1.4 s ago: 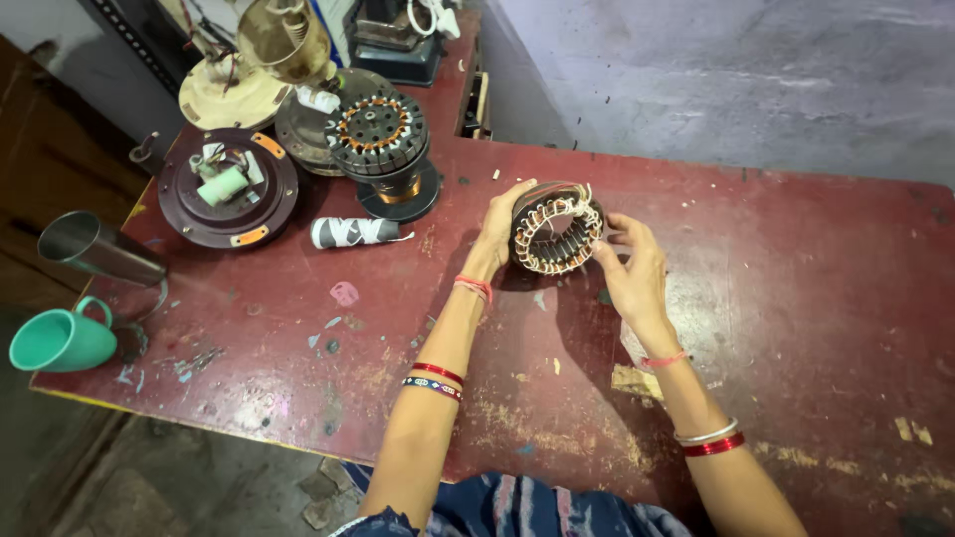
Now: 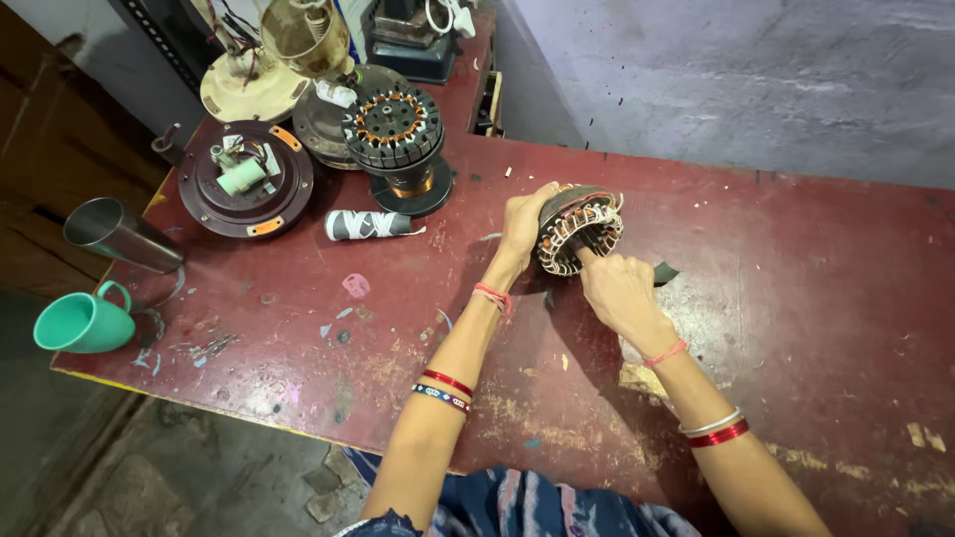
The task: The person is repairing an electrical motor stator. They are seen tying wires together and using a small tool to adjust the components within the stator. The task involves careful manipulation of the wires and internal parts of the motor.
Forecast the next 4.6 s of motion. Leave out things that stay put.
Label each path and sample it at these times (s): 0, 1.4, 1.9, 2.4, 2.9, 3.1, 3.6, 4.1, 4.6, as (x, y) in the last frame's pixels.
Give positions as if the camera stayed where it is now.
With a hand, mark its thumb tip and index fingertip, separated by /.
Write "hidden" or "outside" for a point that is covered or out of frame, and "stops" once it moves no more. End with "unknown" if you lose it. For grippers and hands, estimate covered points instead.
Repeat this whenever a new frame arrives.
ring-shaped motor stator with copper windings and white ties: (579, 230) (584, 228) (582, 226) (584, 226) (583, 227) (581, 225) (594, 219) (603, 219) (590, 209)
left hand: (553, 186)/(567, 201) (567, 181)/(576, 200) (564, 179)/(577, 192) (567, 180)/(577, 197) (566, 179)/(578, 190) (544, 185)/(559, 202) (595, 249)/(602, 241) (594, 179)/(576, 154) (552, 167)/(574, 171)
right hand: (588, 266)/(581, 251) (591, 258)/(593, 259) (593, 254)/(593, 255) (593, 255)/(590, 253) (595, 251)/(592, 245) (600, 228)/(596, 220) (600, 199)/(599, 190) (607, 194)/(592, 187) (604, 153)/(603, 172)

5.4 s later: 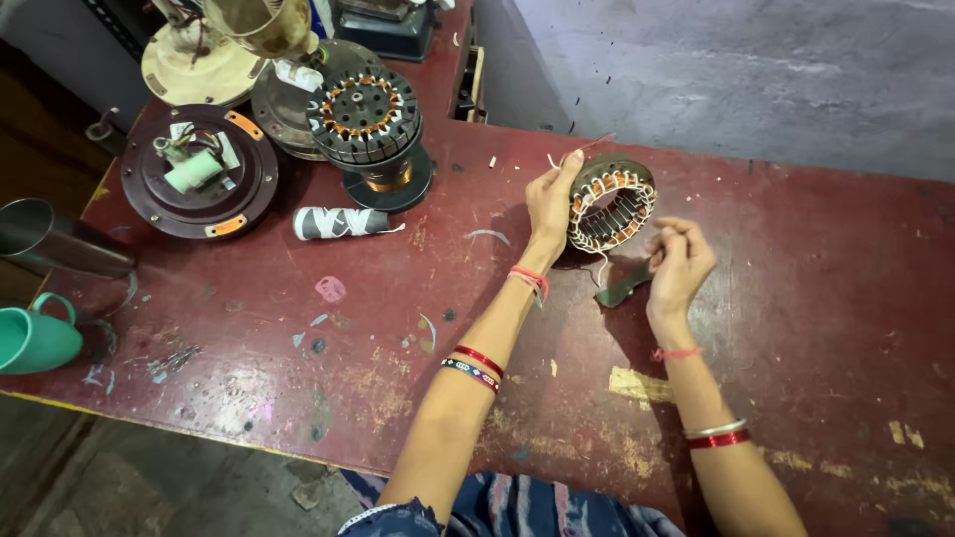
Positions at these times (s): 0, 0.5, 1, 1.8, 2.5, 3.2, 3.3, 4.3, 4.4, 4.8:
right hand: (670, 230)/(660, 225) (620, 254)/(612, 234) (623, 252)/(611, 243) (616, 255)/(604, 237) (617, 254)/(604, 243) (617, 254)/(604, 239) (616, 255)/(603, 237) (613, 254)/(601, 247) (613, 254)/(602, 246) (627, 254)/(617, 238)

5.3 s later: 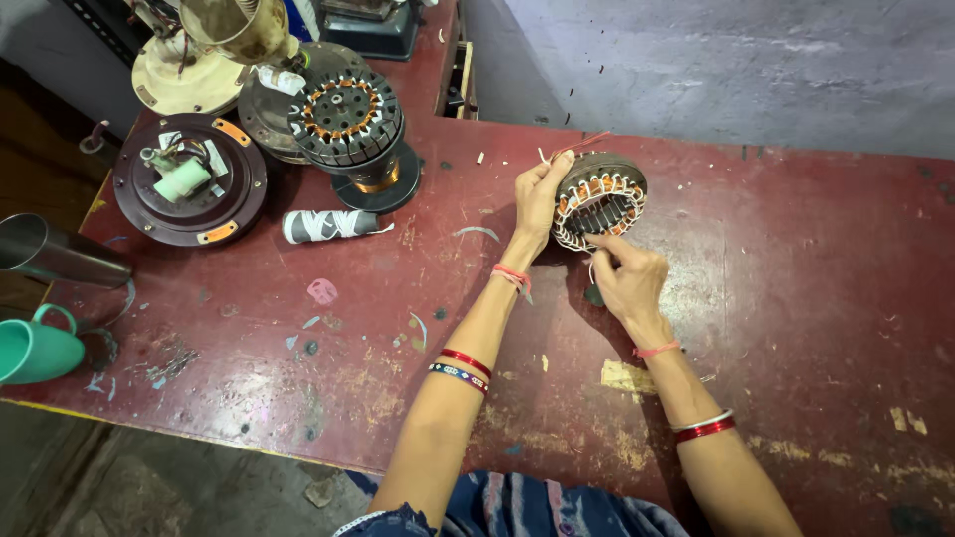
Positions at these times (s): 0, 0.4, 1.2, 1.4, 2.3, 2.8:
dark green sandpaper strip: (595, 294) (595, 294) (595, 294) (596, 302) (649, 291) (641, 312)
left hand: (566, 156)/(579, 169) (562, 156)/(576, 169) (568, 164)/(581, 173) (569, 169)/(582, 168) (578, 182)/(591, 184) (563, 178)/(570, 179)
right hand: (606, 247)/(592, 237) (626, 246)/(612, 228) (638, 273)/(623, 262) (621, 298)/(605, 274) (659, 276)/(662, 261) (640, 285)/(638, 267)

